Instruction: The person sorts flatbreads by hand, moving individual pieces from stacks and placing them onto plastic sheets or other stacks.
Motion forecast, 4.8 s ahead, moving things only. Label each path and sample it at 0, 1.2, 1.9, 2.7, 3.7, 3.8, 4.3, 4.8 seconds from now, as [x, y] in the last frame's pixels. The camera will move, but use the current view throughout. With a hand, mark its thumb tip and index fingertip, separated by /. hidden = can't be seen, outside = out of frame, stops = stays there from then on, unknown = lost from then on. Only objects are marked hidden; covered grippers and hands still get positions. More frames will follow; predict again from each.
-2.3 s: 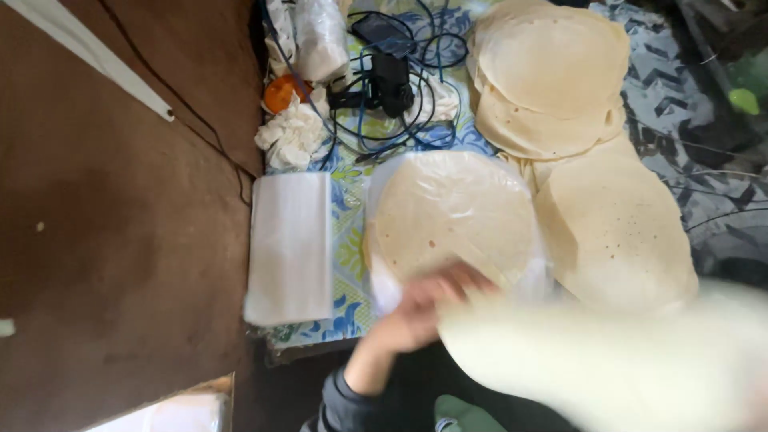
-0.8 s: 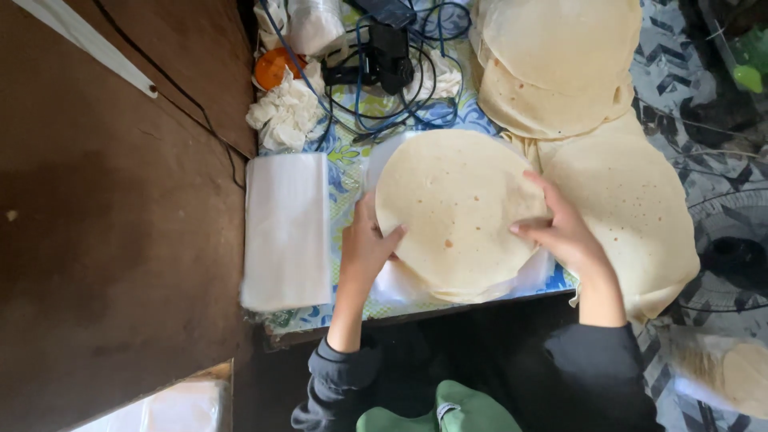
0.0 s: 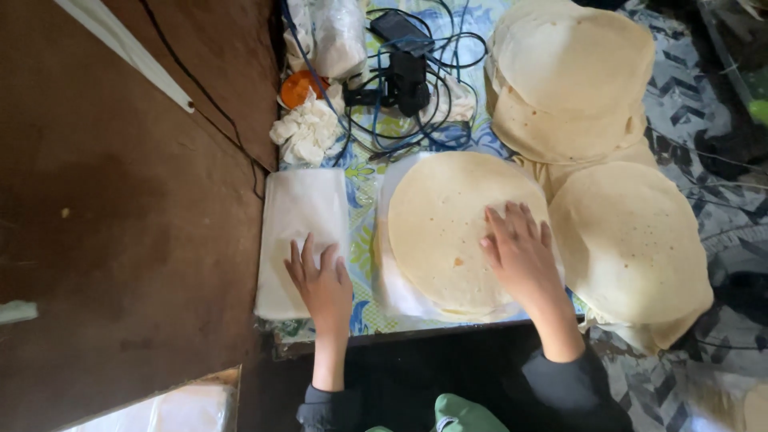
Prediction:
clear plastic sheet: [304, 244] [361, 236] [432, 239] [460, 208] [459, 235] stops
left hand: [337, 258]/[323, 245] [319, 270]/[313, 258] [355, 260]/[350, 246] [390, 197]/[364, 175] [393, 272]/[382, 258] [395, 273]/[389, 261] [461, 274]/[464, 248] [462, 279]/[464, 250]
right hand: [483, 241]/[489, 209] [377, 249]/[380, 247] [492, 221]/[490, 206] [533, 193]/[533, 193] [533, 272]/[532, 246] [534, 273]/[532, 247] [558, 256]/[566, 219] [594, 238]/[595, 231]

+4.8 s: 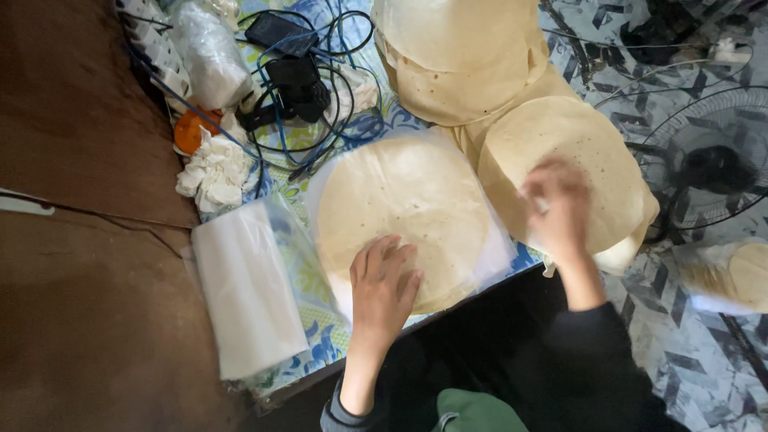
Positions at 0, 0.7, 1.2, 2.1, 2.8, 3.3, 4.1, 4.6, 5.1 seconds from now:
round speckled flatbread: [566, 178] [558, 181] [551, 184] [545, 185] [576, 221] [449, 261] [397, 216] [399, 229] [398, 224]
right hand: [538, 187]/[537, 180] [621, 146]/[625, 142] [575, 161]/[593, 141] [553, 212]/[545, 187] [657, 223]/[639, 220] [551, 190]/[535, 181] [441, 147]/[437, 141] [458, 190]/[462, 144] [473, 197]/[462, 152]

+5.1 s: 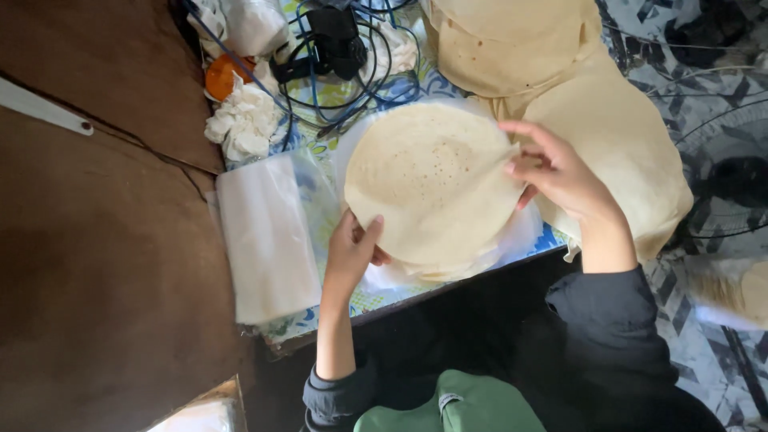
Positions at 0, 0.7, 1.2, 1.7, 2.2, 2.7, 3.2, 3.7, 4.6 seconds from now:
round speckled flatbread: [432, 184] [427, 194] [411, 216] stops
clear plastic sheet: [278, 234] [278, 234] [269, 245] [334, 216] [401, 248] [378, 241] [405, 247] [432, 208] [432, 191]
left hand: [381, 219]/[378, 217] [358, 210]/[352, 218] [317, 242]/[287, 228] [356, 256]/[341, 230] [390, 257]/[371, 233] [359, 247]/[365, 234] [364, 248]/[350, 170] [364, 186]/[360, 176] [345, 171]/[344, 169]
right hand: [506, 171]/[500, 123] [498, 181]/[495, 153] [403, 211]/[402, 165] [399, 228]/[395, 187] [456, 238]/[414, 205] [446, 225]/[425, 184] [450, 225]/[427, 224] [501, 153]/[498, 128] [496, 153]/[492, 120]

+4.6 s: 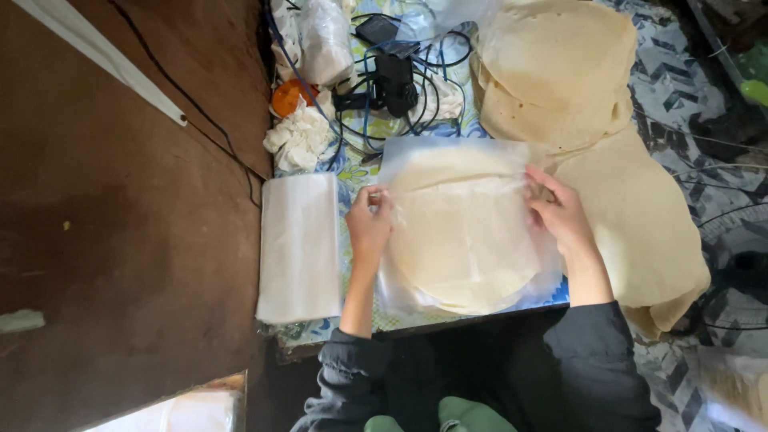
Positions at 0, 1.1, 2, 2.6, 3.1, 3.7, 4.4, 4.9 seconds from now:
round pale flatbread: [630, 223] [630, 223] [630, 223] [630, 223] [620, 240] [617, 238] [621, 239] [612, 236]
clear plastic sheet: [466, 223] [459, 228] [458, 237] stops
left hand: [387, 193]/[386, 192] [403, 264]/[394, 232] [485, 248]/[441, 196] stops
right hand: [529, 198]/[529, 168] [532, 256]/[543, 209] [552, 228]/[582, 191] [554, 227]/[567, 204] [685, 210]/[682, 212] [687, 218]/[690, 209] [694, 217]/[692, 215] [652, 214]/[676, 196]

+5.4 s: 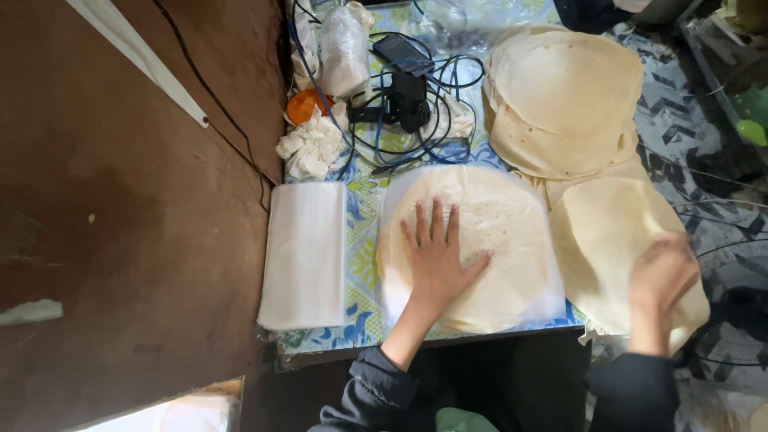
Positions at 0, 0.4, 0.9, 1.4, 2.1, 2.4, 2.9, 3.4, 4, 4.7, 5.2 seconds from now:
round pale flatbread: [618, 256] [589, 297] [491, 273] [477, 235] [479, 239] [477, 243] stops
clear plastic sheet: [304, 256] [304, 256] [304, 256] [304, 256] [304, 256] [304, 256] [306, 252] [311, 237] [364, 227] [392, 242] [458, 245]
left hand: [489, 254]/[452, 206] [506, 295]/[478, 227] [441, 243]/[429, 222] [413, 226]/[409, 231] [416, 243]/[406, 244] [410, 267]/[396, 275] [320, 279]/[289, 270] [339, 272]/[319, 263] [375, 283]/[350, 272] [352, 272]/[348, 255] [377, 265]/[377, 251]
right hand: [662, 248]/[657, 248] [669, 328]/[659, 323] [582, 238]/[578, 219] [539, 223]/[538, 220] [527, 263]/[563, 215] [513, 264]/[547, 209] [464, 267]/[473, 225] [463, 267]/[474, 227] [374, 279]/[372, 253] [431, 235]/[423, 216] [506, 273]/[492, 240]

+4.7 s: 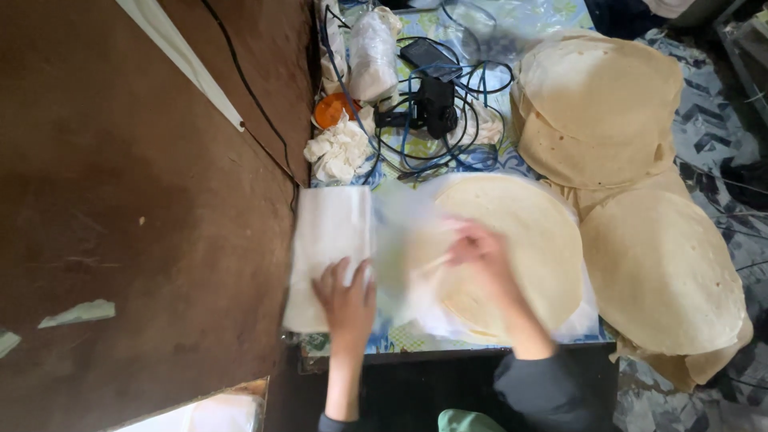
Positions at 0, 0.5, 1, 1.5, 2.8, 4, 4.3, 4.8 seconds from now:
clear plastic sheet: [414, 252] [481, 256] [514, 293] [496, 246] [491, 251] [501, 258] stops
left hand: [372, 282]/[368, 264] [400, 276]/[401, 262] [440, 267]/[427, 238] [433, 210]/[428, 213] [430, 284]/[424, 290] [507, 273]/[470, 220] stops
right hand: [455, 246]/[446, 227] [532, 286]/[516, 252] [559, 308]/[526, 293] [555, 243]/[574, 193] [564, 291]/[564, 257] [606, 268]/[635, 237] [666, 261]/[679, 247] [719, 272]/[717, 270]

